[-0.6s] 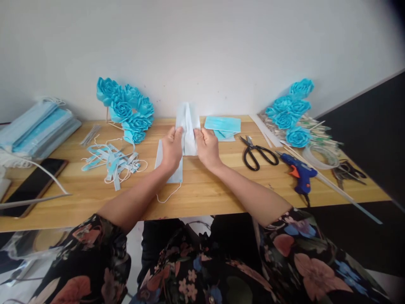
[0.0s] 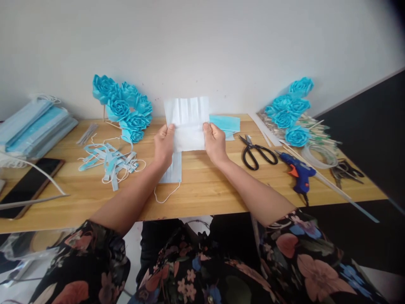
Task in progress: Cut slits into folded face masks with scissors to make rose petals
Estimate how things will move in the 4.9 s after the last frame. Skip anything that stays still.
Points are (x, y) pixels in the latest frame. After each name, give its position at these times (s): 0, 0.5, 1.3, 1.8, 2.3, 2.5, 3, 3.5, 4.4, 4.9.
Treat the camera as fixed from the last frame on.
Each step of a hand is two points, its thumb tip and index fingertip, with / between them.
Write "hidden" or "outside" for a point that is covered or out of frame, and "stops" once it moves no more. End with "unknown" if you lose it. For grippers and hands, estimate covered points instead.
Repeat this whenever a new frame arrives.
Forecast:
blue and white face mask sheet: (188, 124) (188, 134) (190, 143) (191, 141) (190, 134) (187, 132) (191, 130) (190, 131) (183, 123) (188, 131)
left hand: (174, 121)/(174, 130) (183, 127)/(180, 126) (177, 124)/(178, 134) (177, 123)/(177, 134) (183, 126)/(182, 132) (178, 124)/(177, 132) (178, 126)/(176, 136) (174, 125)/(175, 132) (176, 124)/(176, 125) (180, 126)/(179, 132)
right hand: (206, 119)/(212, 136) (207, 118)/(212, 134) (204, 118)/(210, 136) (209, 117)/(215, 134) (220, 114)/(211, 133) (208, 119)/(210, 137) (206, 119)/(213, 135) (208, 118)/(215, 134) (202, 121)/(210, 138) (199, 125)/(208, 140)

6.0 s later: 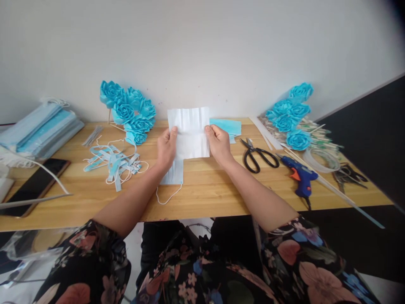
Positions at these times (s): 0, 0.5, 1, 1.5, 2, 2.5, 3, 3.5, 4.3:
blue and white face mask sheet: (190, 133) (191, 131) (190, 136) (194, 145) (192, 144) (193, 133) (196, 139) (193, 140) (188, 141)
left hand: (178, 126)/(174, 140) (178, 127)/(179, 137) (184, 129)/(183, 130) (190, 132)/(189, 139) (178, 126)/(181, 135) (182, 127)/(185, 133) (181, 133)/(183, 132) (185, 134)/(181, 126) (180, 132)/(177, 120)
right hand: (206, 125)/(215, 138) (207, 123)/(213, 138) (208, 124)/(214, 138) (207, 123)/(215, 138) (214, 118)/(214, 136) (204, 130)/(208, 135) (211, 129)/(209, 128) (205, 131)/(206, 126) (199, 141)/(194, 131)

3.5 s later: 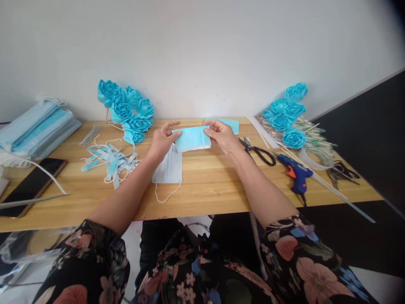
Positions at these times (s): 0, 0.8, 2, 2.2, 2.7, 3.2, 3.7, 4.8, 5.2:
blue and white face mask sheet: (192, 139) (187, 140) (191, 135) (192, 135) (189, 132) (192, 135) (194, 146) (218, 126) (228, 128)
left hand: (183, 132)/(180, 125) (179, 131)/(176, 119) (176, 127)/(175, 133) (177, 127)/(176, 133) (174, 122)/(172, 129) (181, 128)/(179, 132) (193, 137)/(189, 144) (154, 104)/(158, 108) (108, 126)/(109, 121)
right hand: (203, 130)/(204, 125) (198, 140)/(192, 130) (205, 127)/(211, 135) (207, 123)/(211, 134) (206, 120)/(207, 131) (208, 125)/(209, 133) (195, 135)/(193, 131) (226, 120)/(223, 124) (194, 126)/(189, 112)

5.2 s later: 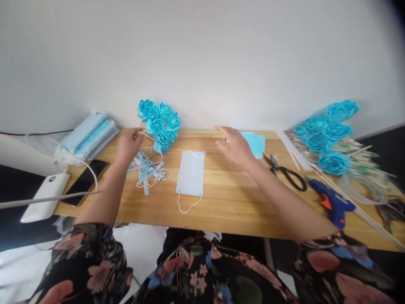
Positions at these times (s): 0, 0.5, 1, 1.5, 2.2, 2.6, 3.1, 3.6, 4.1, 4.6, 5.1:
blue mask rose on a stick: (166, 136) (164, 134) (165, 137) (213, 128) (243, 138) (239, 143) (230, 142) (218, 143) (222, 158) (229, 158) (224, 154)
blue mask rose on a stick: (155, 126) (155, 126) (151, 117) (158, 124) (147, 121) (152, 120) stops
left hand: (141, 136)/(142, 131) (150, 130)/(151, 133) (150, 128)/(151, 128) (154, 129)/(153, 134) (151, 137)/(151, 140) (138, 136)/(148, 133) (210, 148)/(213, 151) (215, 150)/(213, 151) (216, 156)/(211, 161) (216, 159)/(211, 162) (212, 155)/(212, 156)
right hand: (218, 142)/(215, 128) (163, 142)/(163, 124) (164, 140)/(159, 131) (213, 124)/(213, 127) (250, 127)/(243, 134) (245, 133)/(240, 139) (250, 133)/(233, 127) (226, 180)/(244, 111) (209, 173)/(222, 136) (216, 171)/(223, 144) (220, 181)/(232, 125)

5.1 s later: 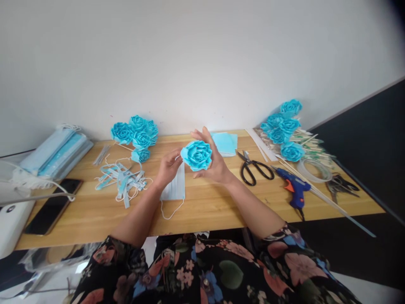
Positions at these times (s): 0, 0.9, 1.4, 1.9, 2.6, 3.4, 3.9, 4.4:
blue mask rose on a stick: (197, 155) (195, 154) (206, 142) (205, 144) (172, 108) (129, 119) (138, 126) (140, 130)
left hand: (187, 158)/(189, 159) (187, 160)/(185, 147) (187, 148)/(186, 150) (195, 149)/(193, 153) (155, 116)/(159, 120) (127, 130)/(133, 132) (131, 134)/(134, 137) (131, 135)/(134, 131)
right hand: (193, 182)/(200, 129) (191, 177)/(194, 134) (208, 144)/(210, 124) (203, 146)/(209, 125) (229, 138)/(217, 117) (200, 161)/(195, 157) (199, 163)/(194, 161) (200, 163)/(194, 161)

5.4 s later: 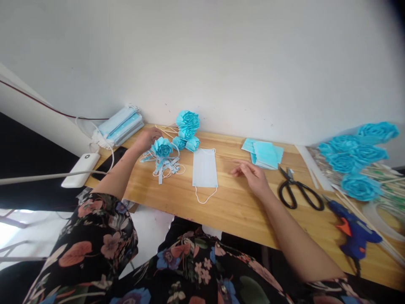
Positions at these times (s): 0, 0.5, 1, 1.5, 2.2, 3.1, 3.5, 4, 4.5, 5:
blue mask rose on a stick: (187, 121) (187, 121) (187, 121) (187, 121) (187, 121) (184, 116) (182, 114) (177, 108) (171, 106) (168, 104)
blue mask rose on a stick: (161, 148) (163, 122) (171, 125) (165, 120) (202, 186) stops
small blue mask rose on a stick: (192, 144) (192, 144) (192, 144) (192, 144) (192, 144) (192, 143) (197, 139) (214, 137) (209, 142) (211, 143)
blue mask rose on a stick: (186, 133) (186, 133) (186, 133) (186, 133) (186, 133) (185, 129) (183, 126) (178, 122) (174, 121) (172, 119)
left hand: (161, 139)/(163, 141) (157, 133)/(156, 136) (162, 135)/(160, 139) (158, 133)/(159, 138) (188, 163)/(192, 158) (184, 135)/(184, 122) (184, 132)/(181, 121) (178, 128)/(176, 117) (173, 128)/(170, 115) (174, 127)/(168, 115)
right hand: (241, 164)/(232, 162) (240, 164)/(232, 162) (240, 164)/(232, 162) (242, 163)/(233, 162) (221, 147)/(217, 145) (190, 148)/(191, 137) (196, 144)/(195, 131) (215, 142)/(213, 125) (211, 145)/(206, 134) (213, 147)/(206, 136)

